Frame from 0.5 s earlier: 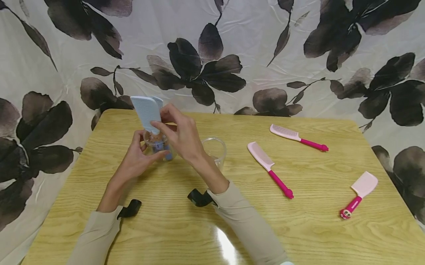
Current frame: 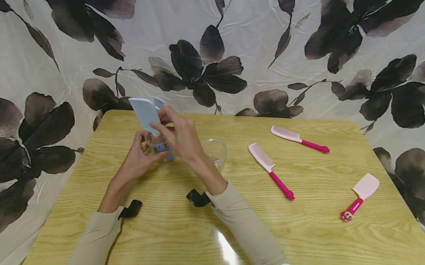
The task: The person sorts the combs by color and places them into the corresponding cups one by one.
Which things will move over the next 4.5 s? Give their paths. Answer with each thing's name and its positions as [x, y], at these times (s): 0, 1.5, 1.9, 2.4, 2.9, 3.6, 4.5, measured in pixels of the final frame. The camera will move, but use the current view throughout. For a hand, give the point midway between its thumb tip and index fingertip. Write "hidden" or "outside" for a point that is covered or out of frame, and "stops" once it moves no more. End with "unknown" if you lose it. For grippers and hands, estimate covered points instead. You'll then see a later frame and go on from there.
light blue comb: [152, 129] [156, 138] stops
left hand: [155, 142] [152, 141] [148, 146] [151, 156] [167, 165] [189, 161] [207, 153]
right hand: [149, 122] [165, 136] [178, 137] [197, 138] [224, 136] [243, 139] [255, 147]

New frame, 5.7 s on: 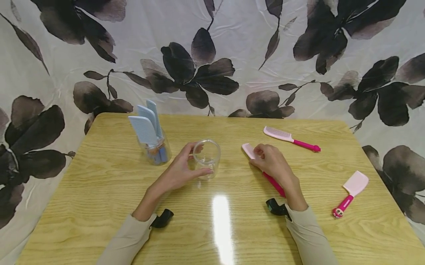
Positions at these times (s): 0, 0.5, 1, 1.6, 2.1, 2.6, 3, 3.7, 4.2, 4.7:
pink comb with magenta handle: [261, 168] [262, 164] [261, 157] [260, 135] [258, 114] [233, 118] [220, 128] [211, 142] [211, 145] [201, 154]
right hand: [246, 157] [249, 150] [251, 143] [260, 124] [265, 105] [238, 110] [222, 118] [208, 130] [206, 132] [213, 131]

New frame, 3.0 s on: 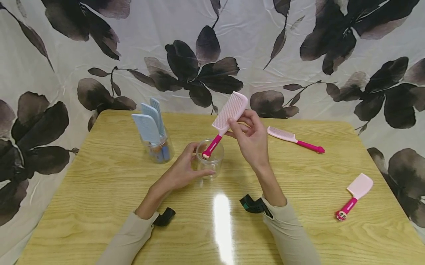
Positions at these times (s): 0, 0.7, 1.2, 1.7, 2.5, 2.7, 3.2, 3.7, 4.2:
pink comb with magenta handle: [224, 128] [215, 142] [215, 145] [204, 153] stops
right hand: [226, 118] [212, 130] [210, 132] [217, 131] [242, 128] [248, 126] [260, 124] [268, 125] [272, 130]

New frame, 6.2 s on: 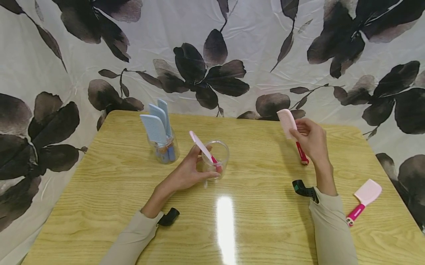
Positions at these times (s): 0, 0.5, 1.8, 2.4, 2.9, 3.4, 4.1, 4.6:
pink comb with magenta handle: [295, 138] [288, 134] [269, 126] [258, 118] [240, 120] [224, 130] [215, 140] [217, 141]
right hand: [284, 127] [281, 122] [268, 116] [261, 106] [243, 108] [222, 121] [209, 131] [211, 133]

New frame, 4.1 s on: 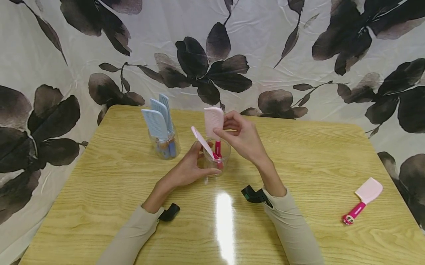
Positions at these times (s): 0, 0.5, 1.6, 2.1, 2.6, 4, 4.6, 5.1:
right hand: [211, 128] [213, 130] [230, 132] [252, 132] [274, 137] [328, 171] [343, 187] [355, 193]

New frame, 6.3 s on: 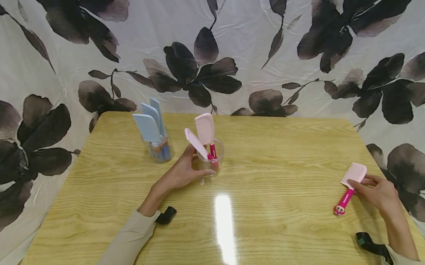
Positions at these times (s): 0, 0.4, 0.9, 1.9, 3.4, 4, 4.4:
pink comb with magenta handle: [351, 188] [347, 177] [335, 164] [305, 141] [256, 114] [232, 124] [221, 137]
right hand: [350, 177] [345, 166] [332, 153] [305, 129] [260, 105] [235, 114] [221, 128]

